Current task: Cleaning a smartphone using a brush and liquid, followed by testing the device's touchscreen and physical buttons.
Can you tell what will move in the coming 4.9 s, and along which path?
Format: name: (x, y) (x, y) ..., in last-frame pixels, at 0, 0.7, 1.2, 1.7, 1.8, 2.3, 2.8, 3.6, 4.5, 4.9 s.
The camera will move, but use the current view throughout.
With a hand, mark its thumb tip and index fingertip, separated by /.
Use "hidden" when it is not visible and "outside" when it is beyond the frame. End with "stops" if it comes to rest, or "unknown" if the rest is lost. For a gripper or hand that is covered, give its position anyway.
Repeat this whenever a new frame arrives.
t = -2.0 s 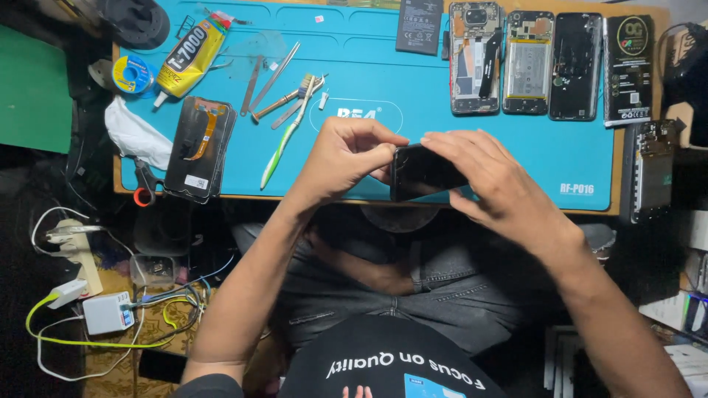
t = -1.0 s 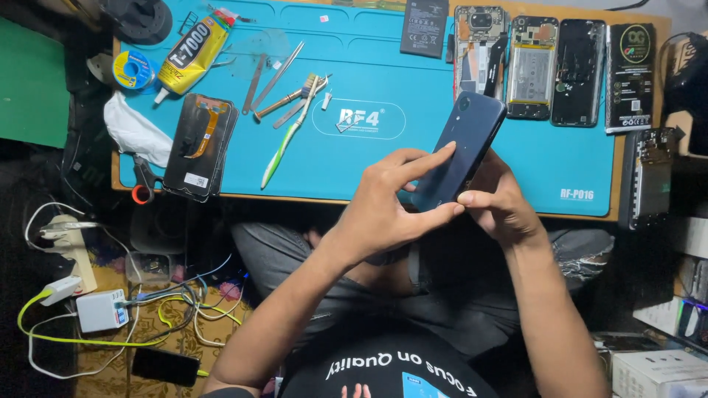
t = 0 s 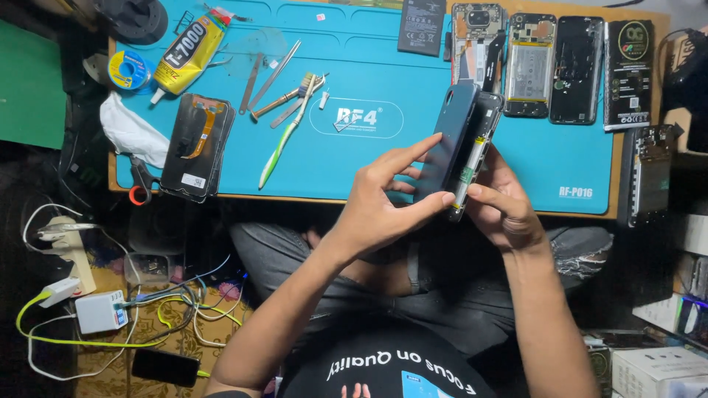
smartphone body with exposed battery: (477, 155) (473, 159) (471, 160) (467, 155) (466, 154) (459, 156) (452, 160) (443, 164) (446, 157) (444, 154)
dark blue phone back cover: (445, 146) (430, 147) (427, 147) (423, 150) (420, 151) (420, 152) (408, 159) (400, 166) (413, 168) (410, 173)
left hand: (452, 201)/(439, 136) (421, 197)/(421, 141) (416, 196)/(419, 147) (426, 201)/(413, 138) (427, 202)/(409, 134) (431, 210)/(405, 135) (404, 169)/(419, 138) (389, 181)/(414, 154) (408, 140)/(408, 130) (404, 139)/(412, 132)
right hand: (471, 190)/(472, 132) (492, 194)/(500, 133) (492, 192)/(493, 134) (481, 181)/(484, 128) (479, 177)/(483, 126) (413, 228)/(479, 131) (412, 232)/(464, 137) (403, 240)/(453, 141) (395, 221)/(457, 137) (392, 218)/(454, 137)

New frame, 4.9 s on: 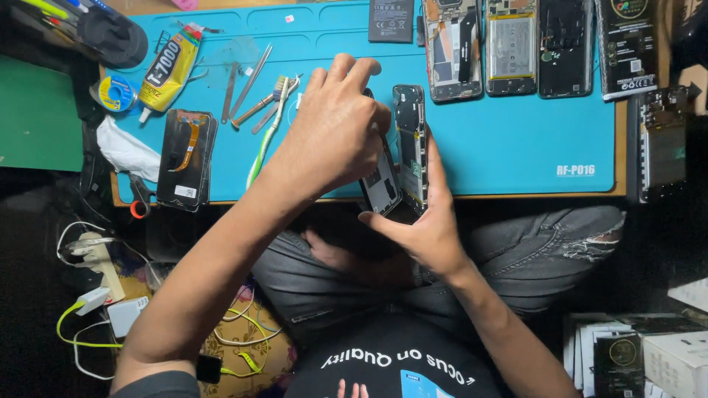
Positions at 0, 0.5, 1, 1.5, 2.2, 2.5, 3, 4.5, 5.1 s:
dark blue phone back cover: (379, 171) (378, 174) (379, 173) (376, 175) (379, 175) (380, 176) (381, 185) (363, 145) (375, 139)
left hand: (370, 138)/(378, 130) (366, 140)/(373, 133) (364, 135)/(381, 133) (359, 137)/(370, 133) (372, 135)/(369, 133) (378, 136)/(369, 134) (373, 145)/(371, 136) (374, 176)/(366, 129) (370, 162)/(391, 146)
right hand: (366, 218)/(420, 131) (364, 217)/(418, 131) (366, 216)/(417, 130) (361, 219)/(416, 132) (365, 218)/(418, 127) (364, 219)/(421, 124) (365, 220)/(422, 124) (357, 219)/(417, 139) (349, 215)/(391, 168)

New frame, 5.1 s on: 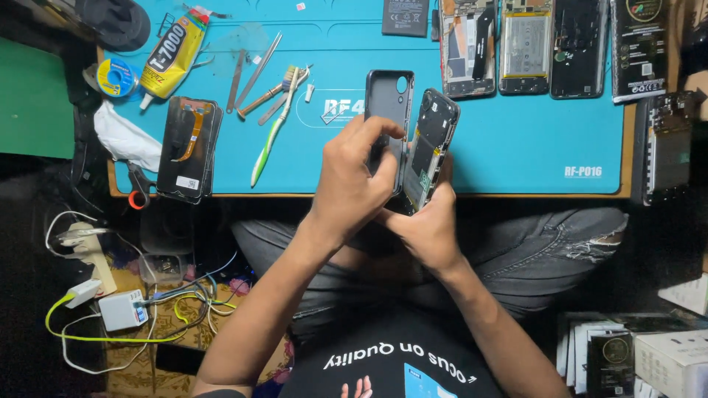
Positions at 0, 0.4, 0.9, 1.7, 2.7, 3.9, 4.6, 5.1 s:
smartphone body with exposed battery: (428, 150) (445, 151) (442, 153) (444, 159) (430, 154) (456, 144) (502, 141) (443, 142)
dark blue phone back cover: (388, 130) (389, 131) (375, 129) (377, 129) (376, 130) (365, 140) (387, 145) (353, 130)
left hand: (382, 154)/(405, 138) (389, 166)/(406, 147) (402, 153)/(394, 146) (413, 149)/(397, 146) (398, 154)/(393, 148) (371, 157)/(380, 128) (381, 150)/(363, 95) (348, 134)/(323, 96)
right hand: (357, 208)/(401, 161) (390, 171)/(427, 156) (394, 172)/(428, 149) (391, 172)/(431, 150) (390, 175)/(402, 154) (426, 163)/(455, 132) (495, 157)/(518, 126) (438, 165)/(456, 126)

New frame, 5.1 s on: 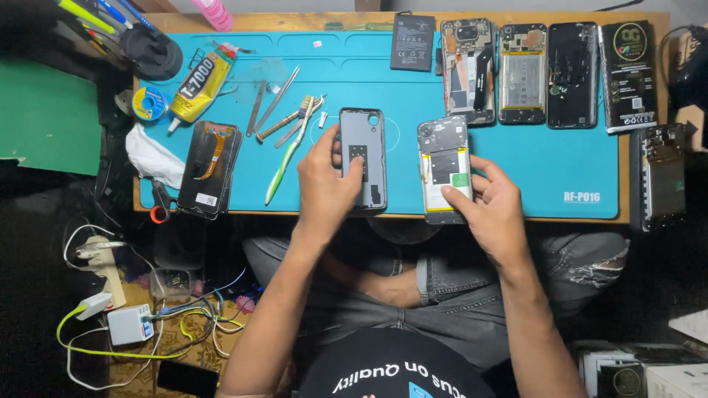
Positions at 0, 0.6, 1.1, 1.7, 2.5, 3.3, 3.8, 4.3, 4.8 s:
smartphone body with exposed battery: (446, 170) (426, 164) (423, 164) (422, 171) stops
small SIM card tray: (340, 140) (337, 135) (350, 146) (365, 159) stops
left hand: (359, 161)/(337, 127) (336, 151)/(332, 143) (332, 151)/(326, 155) (350, 185)/(342, 174) (344, 193)/(342, 173) (345, 191)/(343, 175) (345, 189)/(342, 180) (341, 186)/(337, 198) (346, 186)/(341, 193)
right hand: (441, 191)/(457, 156) (425, 187)/(450, 153) (405, 214)/(441, 156) (402, 219)/(435, 174) (404, 216)/(435, 186) (408, 220)/(435, 195) (406, 224)/(431, 200) (406, 225)/(429, 201) (431, 176)/(447, 141)

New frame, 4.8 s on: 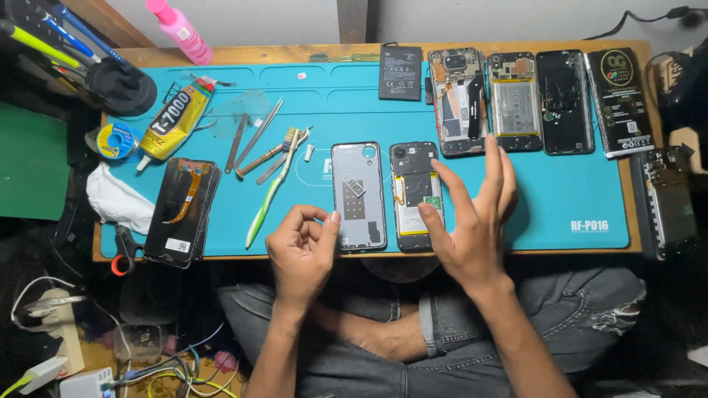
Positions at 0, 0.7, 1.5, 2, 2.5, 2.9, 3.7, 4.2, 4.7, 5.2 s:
right hand: (422, 199)/(435, 165) (418, 189)/(417, 153) (420, 185)/(416, 152) (461, 169)/(468, 166) (483, 165)/(490, 148) (483, 167)/(479, 178) (472, 168)/(471, 179) (467, 166)/(480, 157) (474, 166)/(475, 174) (475, 167)/(479, 164)

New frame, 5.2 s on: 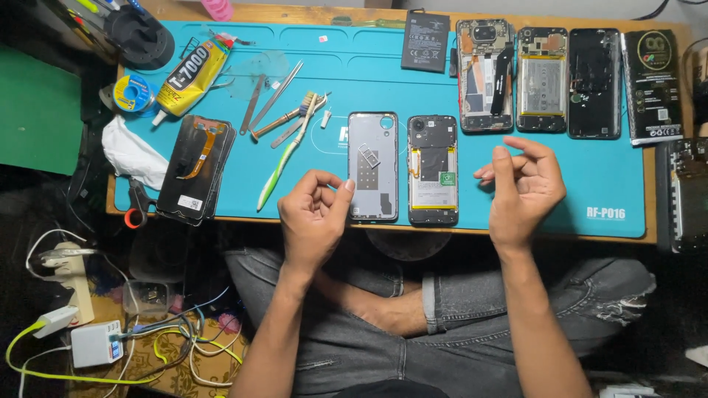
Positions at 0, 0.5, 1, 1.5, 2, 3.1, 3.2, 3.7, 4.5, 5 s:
left hand: (348, 185)/(343, 192) (348, 185)/(343, 191) (347, 185)/(343, 191) (347, 184)/(343, 191) (346, 197)/(341, 201) (230, 388)/(228, 396) (226, 390)/(227, 396) (224, 391)/(220, 397) (222, 392)/(220, 397) (210, 357)/(175, 397)
right hand: (498, 144)/(502, 142) (515, 146)/(489, 162) (518, 146)/(488, 161) (509, 145)/(489, 159) (421, 211)/(448, 157) (206, 290)/(211, 279) (208, 291)/(215, 279) (217, 284)/(219, 274) stops

